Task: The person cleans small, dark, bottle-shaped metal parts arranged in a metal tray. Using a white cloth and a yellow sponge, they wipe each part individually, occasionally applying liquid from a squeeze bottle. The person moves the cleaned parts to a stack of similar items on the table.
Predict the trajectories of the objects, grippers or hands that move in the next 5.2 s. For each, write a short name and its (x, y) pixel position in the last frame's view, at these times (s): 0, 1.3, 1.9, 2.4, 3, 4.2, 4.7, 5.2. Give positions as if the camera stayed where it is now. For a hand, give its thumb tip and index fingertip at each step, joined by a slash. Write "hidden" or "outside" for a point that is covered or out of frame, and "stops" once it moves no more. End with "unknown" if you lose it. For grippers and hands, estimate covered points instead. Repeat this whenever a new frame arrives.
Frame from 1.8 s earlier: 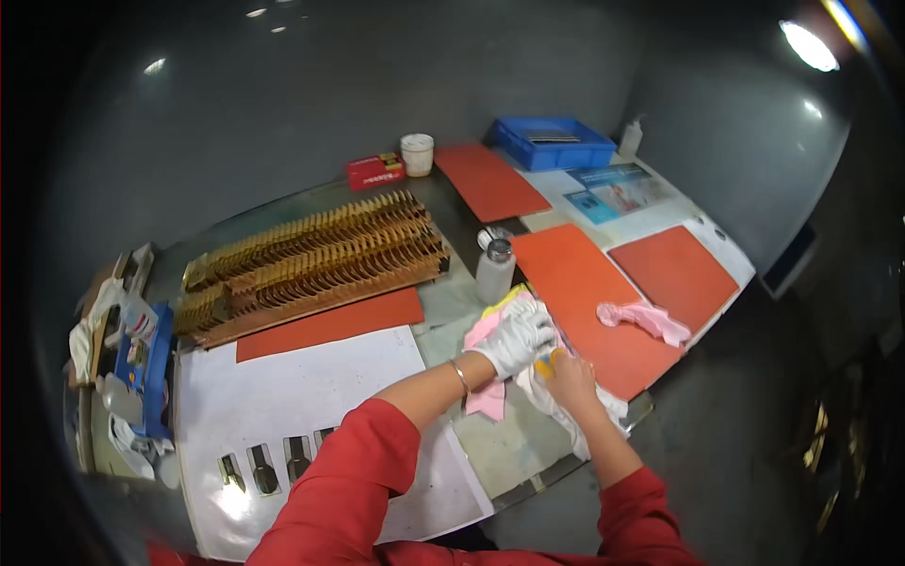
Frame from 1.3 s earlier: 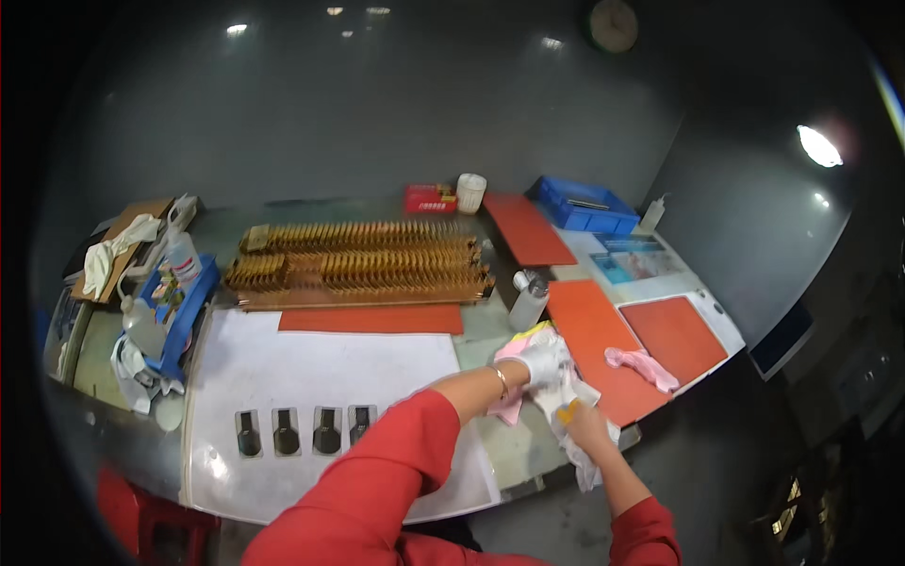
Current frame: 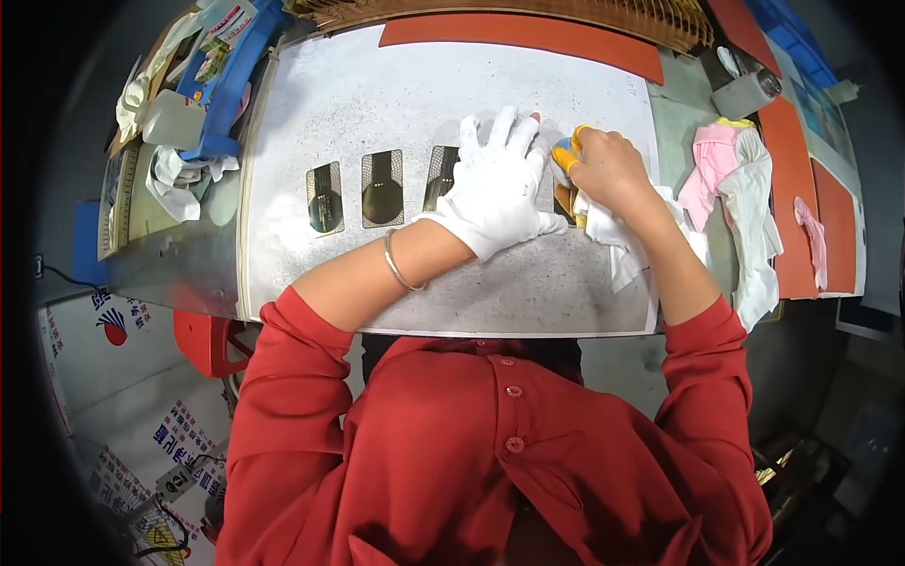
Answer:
white wiping cloth: (622, 241) (626, 311) (566, 244) (565, 247) (566, 295) (519, 233) (521, 282) (516, 311)
round blue-gray pad: (563, 149) (571, 230) (513, 145) (510, 150) (511, 205) (449, 144) (448, 193) (456, 232)
left hand: (552, 210)/(546, 139) (540, 244)/(551, 149) (485, 214)/(482, 131) (491, 213)/(486, 135) (488, 229)/(493, 136) (436, 217)/(428, 136) (432, 229)/(432, 144) (395, 227)/(381, 133)
right hand: (567, 158)/(583, 157) (575, 244)/(588, 243) (522, 157)/(535, 151) (513, 161)/(534, 160) (509, 214)/(534, 215) (463, 161)/(473, 159) (446, 205)/(470, 203) (455, 234)/(476, 225)

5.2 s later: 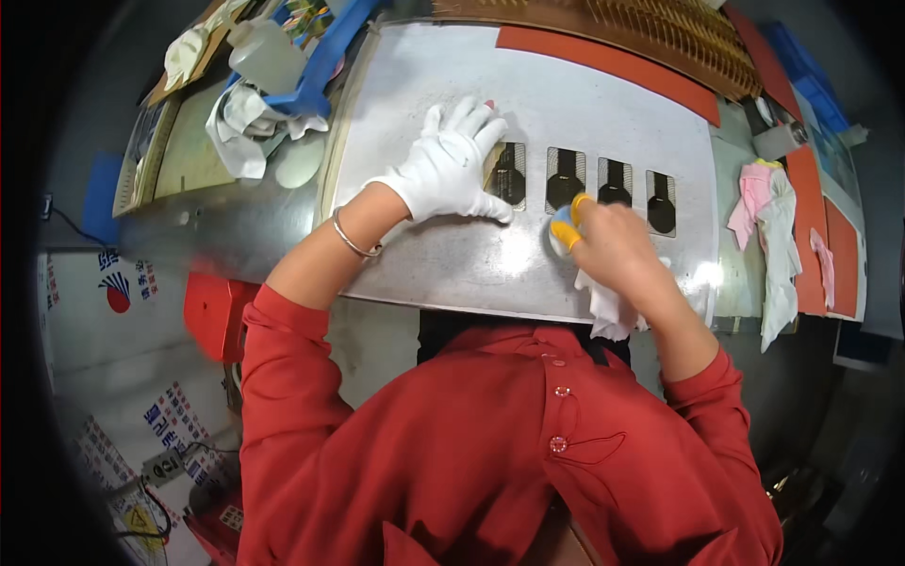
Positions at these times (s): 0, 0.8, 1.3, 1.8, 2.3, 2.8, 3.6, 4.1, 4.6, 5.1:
white wiping cloth: (612, 301) (564, 225) (566, 262) (553, 263) (522, 205) (540, 231) (722, 334) stops
round blue-gray pad: (563, 226) (501, 144) (500, 195) (482, 188) (434, 142) (428, 185) (731, 287) stops
shiny gold rectangular plate: (615, 188) (615, 188) (615, 188) (615, 188) (615, 188) (615, 188) (615, 188) (615, 188) (617, 189) (627, 226)
shiny gold rectangular plate: (662, 204) (662, 204) (662, 204) (662, 204) (662, 204) (662, 204) (664, 205) (673, 233) (671, 209) (671, 209)
left hand: (502, 215)/(502, 124) (488, 208)/(484, 133) (483, 222)/(490, 136) (434, 216)/(418, 131) (433, 209)/(414, 136) (424, 224)/(420, 140) (653, 238)/(670, 169) (666, 241)/(682, 201) (606, 225)/(636, 152) (621, 232)/(644, 183)
right hand: (564, 227)/(581, 223) (507, 158)/(519, 156) (505, 202)/(521, 201) (490, 194)/(507, 188) (444, 155)/(453, 153) (441, 197)/(449, 195) (735, 280)/(728, 281) stops

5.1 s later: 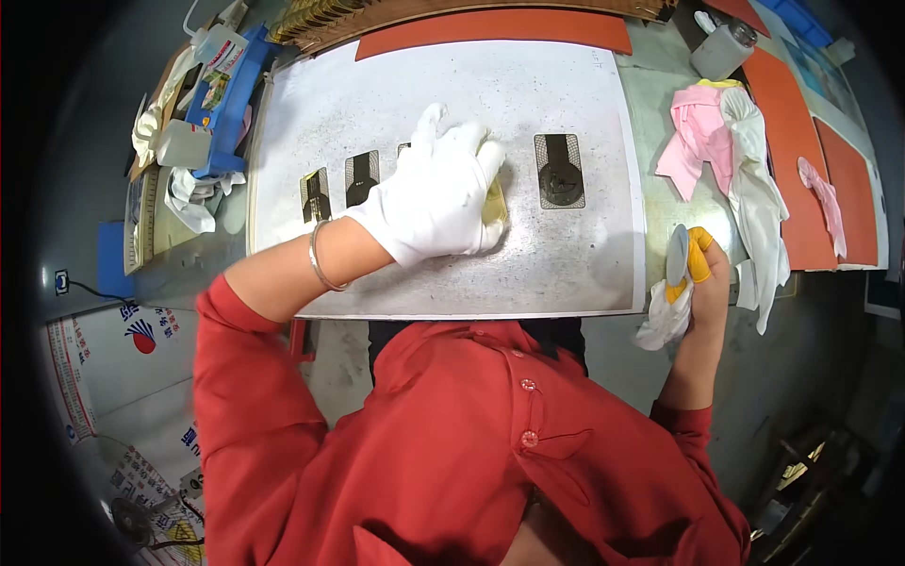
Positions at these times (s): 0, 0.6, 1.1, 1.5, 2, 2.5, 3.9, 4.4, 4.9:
white wiping cloth: (665, 314) (667, 315) (667, 311) (672, 315) (676, 311) (684, 307) (699, 305) (694, 311) (690, 313)
round blue-gray pad: (677, 255) (681, 255) (679, 250) (687, 250) (690, 244) (697, 242) (714, 239) (709, 244) (704, 244)
shiny gold rectangular plate: (315, 197) (315, 197) (315, 197) (317, 201) (319, 206) (321, 211) (297, 224) stops
shiny gold rectangular plate: (362, 180) (366, 186) (368, 192) (371, 196) (362, 199) stops
shiny gold rectangular plate: (493, 207) (484, 177) stops
left hand: (488, 215)/(499, 153) (418, 211)/(436, 140) (413, 220)/(409, 139) (368, 222)/(373, 152) (358, 231)/(348, 164) (323, 240)/(328, 180) (262, 188)/(296, 168) (265, 177)/(295, 171) (317, 159)/(340, 149)
right hand: (686, 243)/(678, 241) (691, 237)/(682, 235) (690, 232)/(682, 235) (697, 238)/(689, 230) (701, 233)/(694, 221) (708, 232)/(700, 224) (721, 232)/(716, 221) (718, 234)/(713, 224) (714, 233)/(708, 227)

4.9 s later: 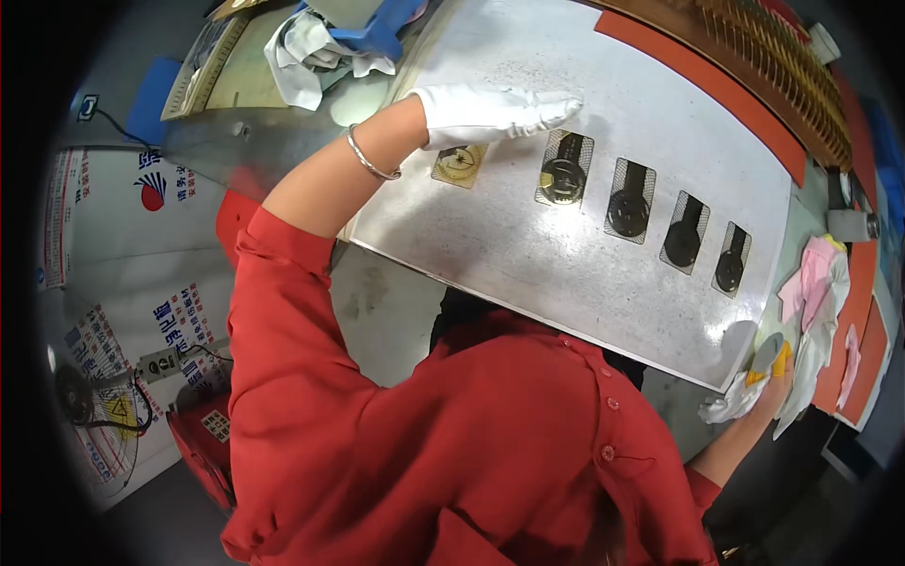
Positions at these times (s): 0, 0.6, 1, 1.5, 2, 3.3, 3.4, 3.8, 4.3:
left hand: (562, 116)/(553, 110) (581, 131)/(574, 118) (661, 158)/(647, 132) (721, 200)/(699, 168) (751, 220)/(725, 188) (802, 261)/(783, 242) (805, 269)/(785, 245) (816, 278)/(791, 240) (800, 284)/(783, 243)
right hand: (778, 350)/(775, 342) (776, 348)/(774, 339) (774, 348)/(770, 339) (771, 347)/(770, 334) (770, 345)/(766, 333) (763, 347)/(758, 340) stops

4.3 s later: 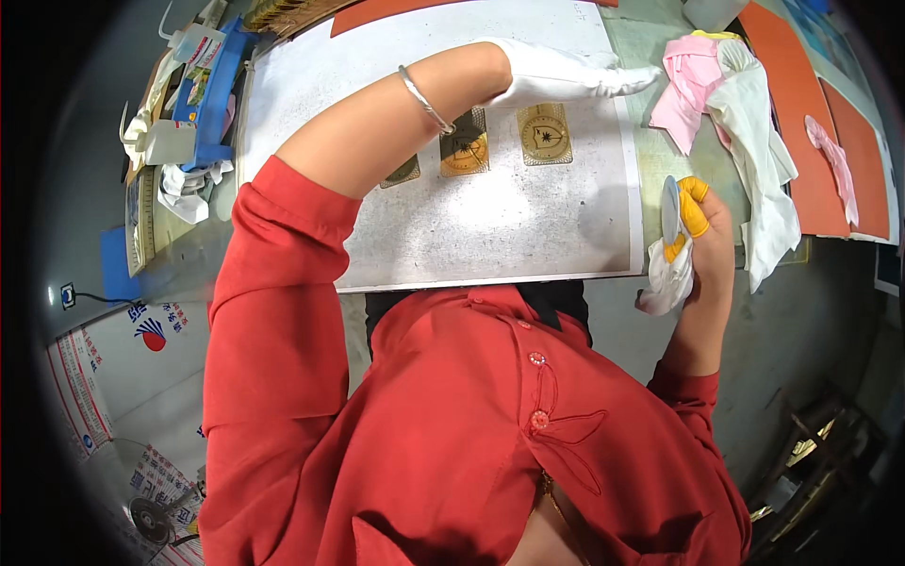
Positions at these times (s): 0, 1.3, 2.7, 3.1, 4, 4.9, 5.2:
white wiping cloth: (667, 276) (239, 83) (470, 128) (741, 169) (747, 270) (610, 188) (614, 215)
round blue-gray pad: (670, 209) (194, 65) (375, 38) (742, 100) (757, 177) (542, 98) (548, 129)
left hand: (640, 90)/(619, 69) (181, 161)/(152, 174) (222, 74)/(215, 35) (743, 89)/(759, 95) (709, 63)/(704, 24) (534, 162)/(510, 84) (533, 167)/(517, 86)
right hand: (678, 197)/(667, 193) (195, 45)/(192, 58) outside/(367, 11) (745, 111)/(758, 116) (755, 187)/(766, 186) (547, 110)/(565, 104) (553, 143)/(572, 139)

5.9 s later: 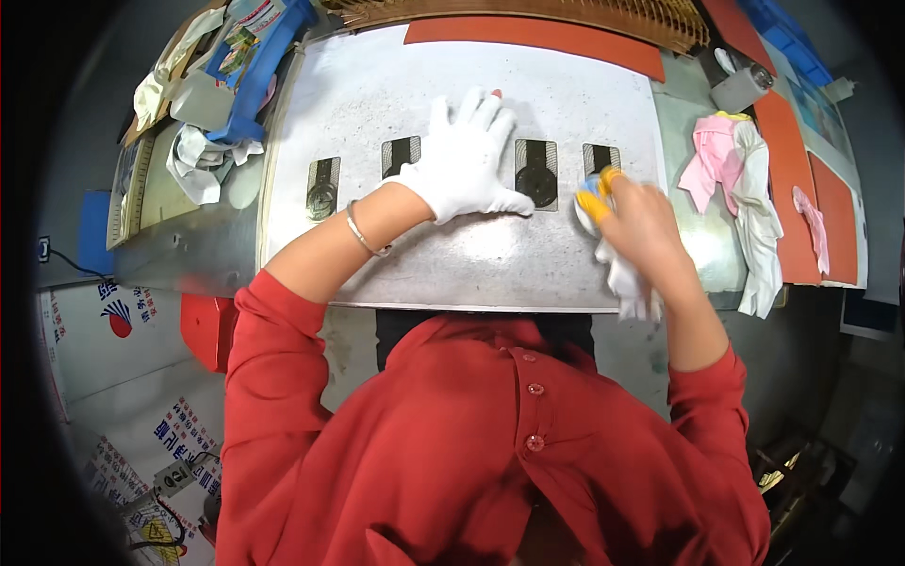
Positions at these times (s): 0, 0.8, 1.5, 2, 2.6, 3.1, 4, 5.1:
white wiping cloth: (626, 276) (592, 268) (538, 216) (544, 241) (539, 285) (476, 195) (473, 270) (404, 239)
round blue-gray pad: (590, 195) (534, 183) (478, 138) (471, 158) (478, 210) (408, 125) (407, 206) (335, 198)
left hand: (523, 206)/(512, 118) (519, 214)/(517, 135) (456, 208)/(437, 126) (459, 203)/(449, 130) (417, 220)/(409, 126) (395, 203)/(373, 133) (341, 217)/(327, 129) (323, 227)/(319, 145)
right hand: (586, 199)/(608, 199) (531, 191)/(555, 193) (484, 142)/(501, 137) (472, 168)/(492, 165) (471, 211)/(496, 207) (412, 135)/(427, 130) (402, 211)/(425, 202) (331, 208)/(351, 200)

